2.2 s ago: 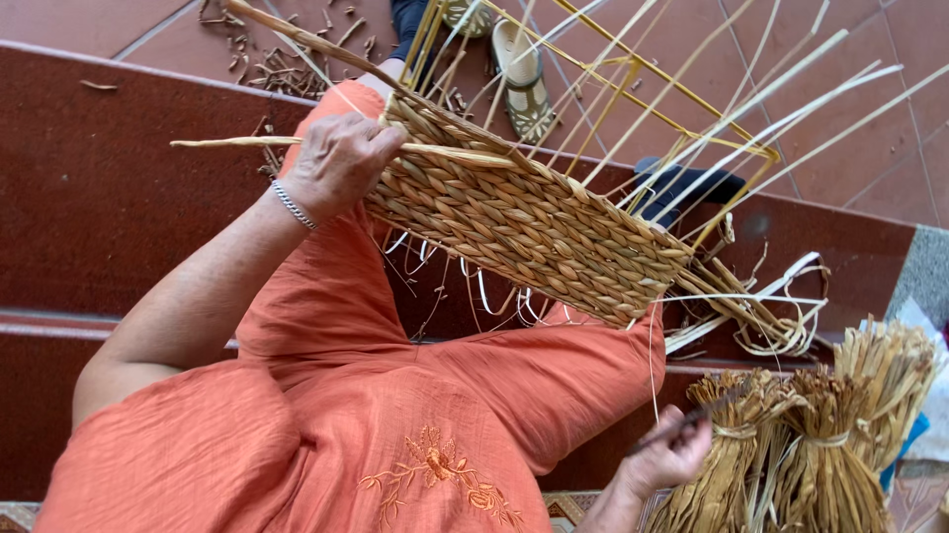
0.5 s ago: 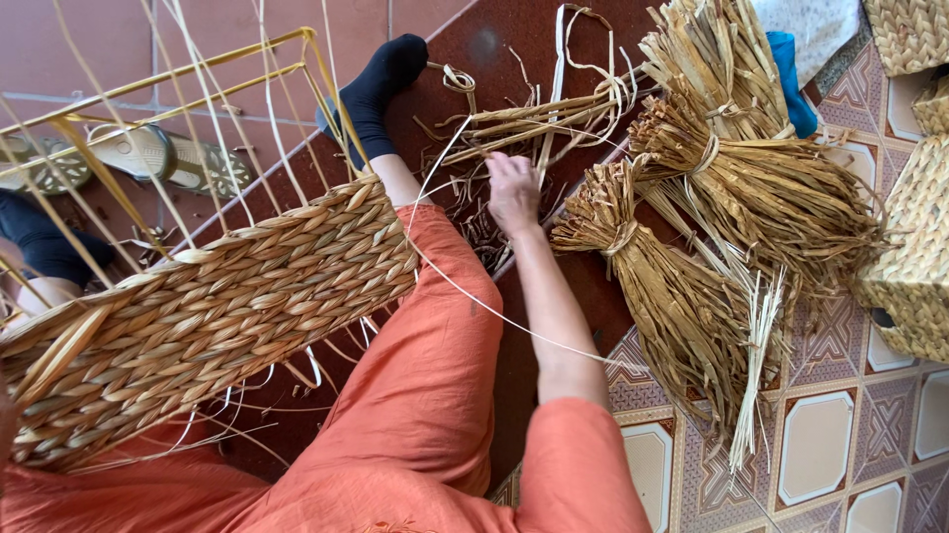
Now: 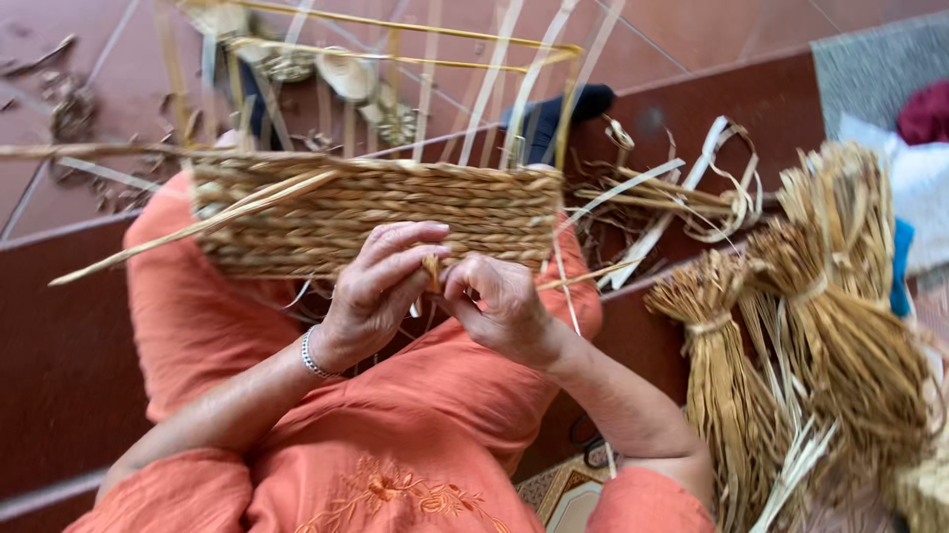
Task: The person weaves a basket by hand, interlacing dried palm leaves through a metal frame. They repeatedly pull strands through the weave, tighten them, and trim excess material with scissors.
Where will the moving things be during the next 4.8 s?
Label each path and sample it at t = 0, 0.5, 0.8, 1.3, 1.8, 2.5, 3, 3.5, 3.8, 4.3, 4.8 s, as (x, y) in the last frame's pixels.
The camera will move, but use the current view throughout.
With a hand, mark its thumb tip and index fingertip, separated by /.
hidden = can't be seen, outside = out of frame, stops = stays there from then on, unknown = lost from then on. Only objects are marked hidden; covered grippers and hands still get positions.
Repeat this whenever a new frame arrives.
woven basket on yellow metal frame: (378, 210) (376, 220) (368, 214) (378, 218) (379, 215) (383, 216) (373, 215) (383, 220) (367, 216) (343, 209) (374, 215)
pale dried leaf strand: (497, 286) outside (40, 122) (82, 91) (161, 76) (190, 92) (54, 147) (118, 153) hidden hidden hidden
left hand: (422, 277)/(430, 248) outside (288, 159)/(276, 156) (348, 171)/(336, 170) (275, 209)/(273, 197) (309, 147)/(303, 146) (298, 178)/(296, 165) (267, 190)/(257, 183) (252, 193)/(233, 174) (186, 131)/(186, 121) (299, 134)/(291, 126)
right hand: (445, 287)/(460, 285) (359, 164)/(358, 142) (348, 160)/(352, 151) (346, 160)/(349, 155) (324, 138)/(309, 124) (339, 162)/(327, 150) (315, 159)/(310, 151) (306, 144)/(315, 153) (294, 140)/(298, 122) (296, 177)/(279, 158) (310, 159)/(305, 151)

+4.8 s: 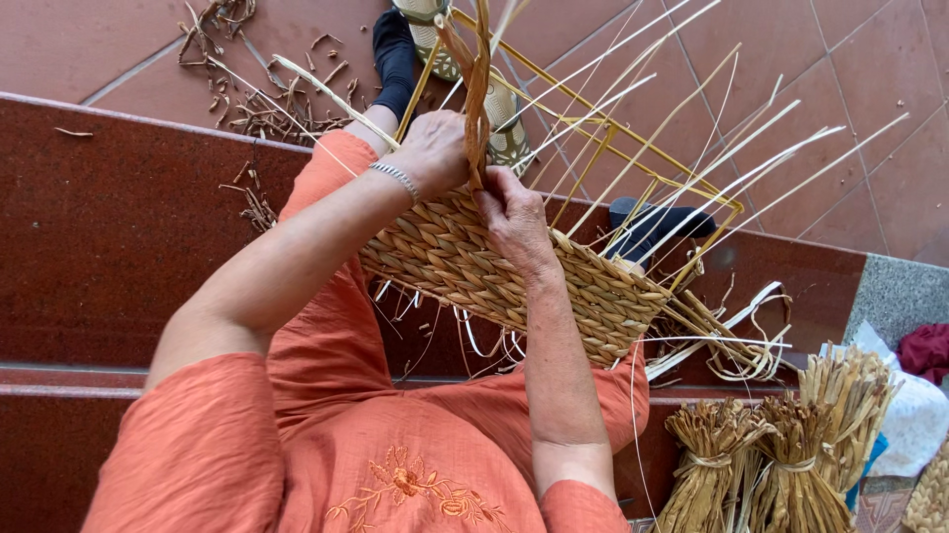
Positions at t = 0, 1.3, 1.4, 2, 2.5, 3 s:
left hand: (470, 160)/(466, 149) (381, 164)/(362, 163) (374, 149)/(362, 136) (373, 116)/(372, 123) (457, 137)/(444, 127) (428, 173)/(427, 133)
right hand: (476, 191)/(474, 181) (466, 160)/(471, 160) (464, 158)/(477, 145) (443, 185)/(439, 168) (457, 177)/(455, 164) (441, 165)/(437, 166)

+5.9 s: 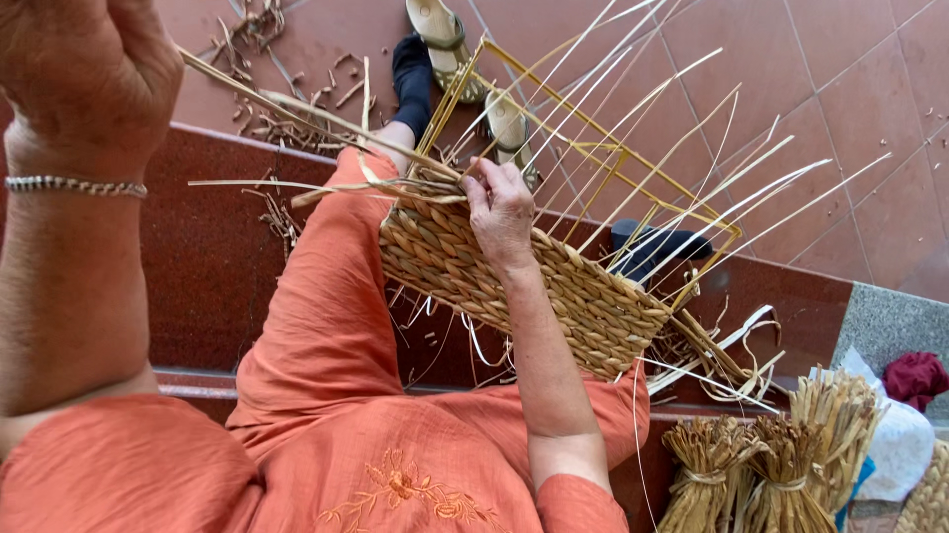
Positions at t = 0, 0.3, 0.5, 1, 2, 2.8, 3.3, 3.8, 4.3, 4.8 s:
woven basket on yellow metal frame: (522, 278) (521, 277) (518, 279) (518, 276) (514, 271) (521, 272) (517, 275) (518, 274) (509, 273) (504, 266)
right hand: (468, 179)/(475, 163) (466, 180)/(469, 177) (466, 191)/(469, 187) (464, 200)/(468, 194) (458, 156)/(448, 151) (464, 176)/(460, 168) (449, 163)/(449, 163) (449, 161)/(452, 167) (446, 155)/(451, 135) (433, 178)/(429, 154)

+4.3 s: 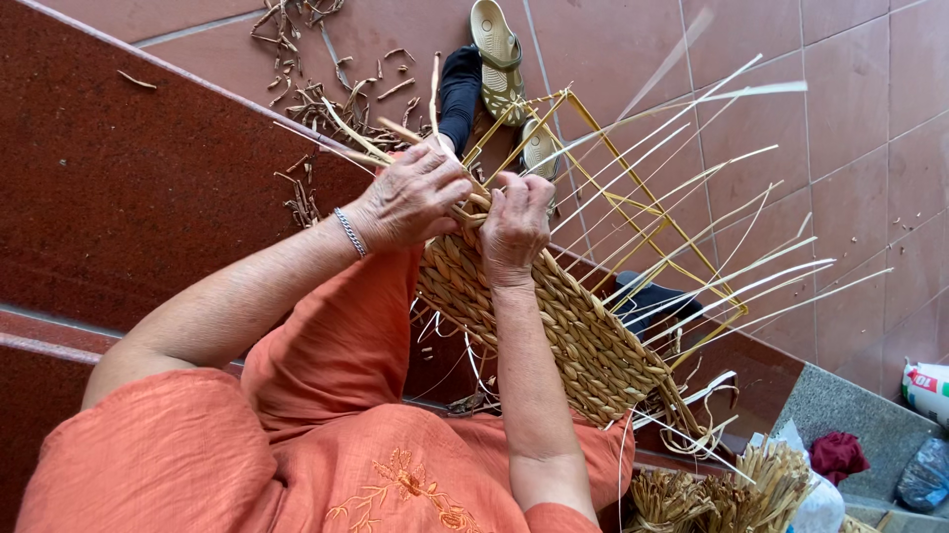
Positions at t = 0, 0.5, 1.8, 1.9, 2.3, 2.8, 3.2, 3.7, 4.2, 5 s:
left hand: (458, 223)/(461, 188) (468, 154)/(455, 149) (503, 164)/(528, 148) (498, 163)/(517, 144) (488, 152)/(486, 144) (369, 50)/(386, 68) (488, 53)/(509, 75) (483, 209)/(454, 181) (495, 174)/(492, 163) (504, 175)/(517, 169)
right hand: (496, 188)/(509, 173) (482, 210)/(483, 185) (494, 190)/(483, 186) (492, 188)/(483, 180) (494, 190)/(507, 176) (497, 190)/(503, 173) (482, 190)/(498, 169) (515, 176)/(505, 178) (527, 177)/(516, 186) (525, 177)/(521, 169)

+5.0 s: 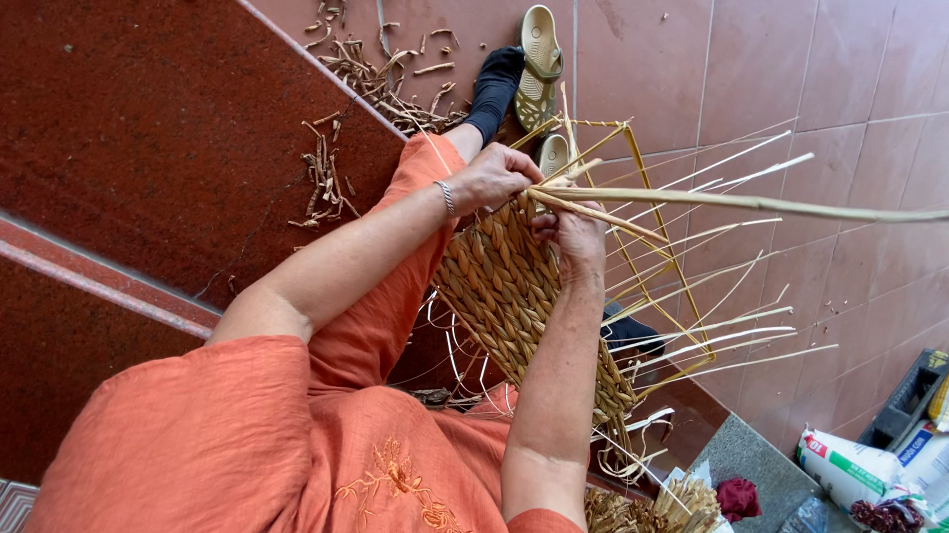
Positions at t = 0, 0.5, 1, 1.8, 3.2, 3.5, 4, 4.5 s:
left hand: (538, 185)/(549, 182) (542, 195)/(550, 174) (541, 193)/(560, 169) (534, 199)/(537, 189) (535, 208)/(535, 198) (522, 216)/(521, 210) (541, 193)/(553, 179) (541, 211)/(537, 212)
right hand: (553, 191)/(550, 182) (556, 235)/(557, 232) (509, 272)/(509, 261) (547, 209)/(545, 198) (538, 218)/(559, 205) (535, 218)/(548, 231) (545, 244)/(543, 243) (538, 253)/(543, 240)

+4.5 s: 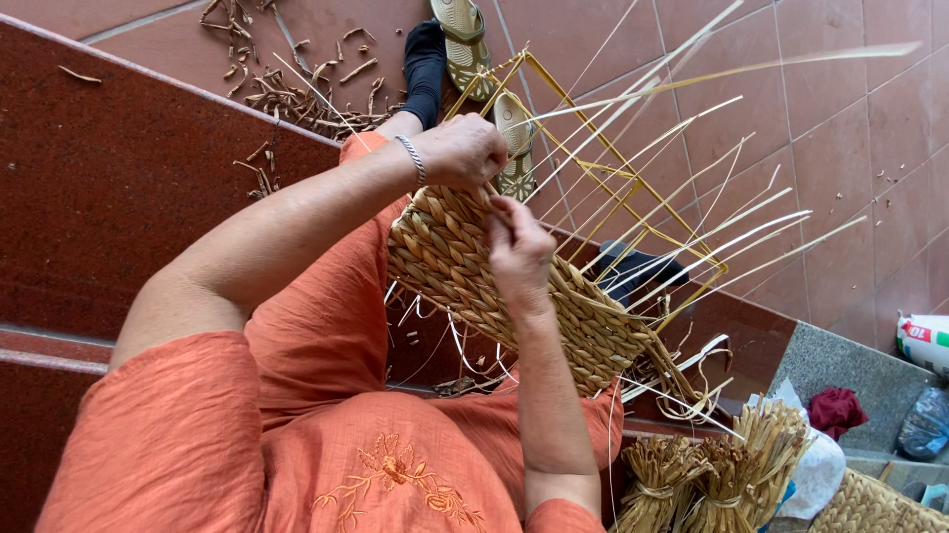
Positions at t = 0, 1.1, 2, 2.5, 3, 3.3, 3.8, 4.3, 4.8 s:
woven basket on yellow metal frame: (516, 284) (517, 280) (513, 272) (521, 283) (529, 294) (533, 295) (532, 291) (522, 279) (522, 282)
black scissors: hidden hidden hidden (532, 532) (541, 528) outside (667, 467) (499, 229) (490, 224)
left hand: (488, 171)/(486, 174) (483, 183)/(483, 174) (439, 169)/(437, 158) unknown
right hand: (491, 213)/(492, 199) (493, 186)/(517, 204) (615, 325)/(622, 334) (563, 489)/(567, 493) (518, 515)/(531, 526) (537, 532)/outside (622, 447)/(680, 410) (492, 262)/(509, 208) (476, 249)/(496, 202)

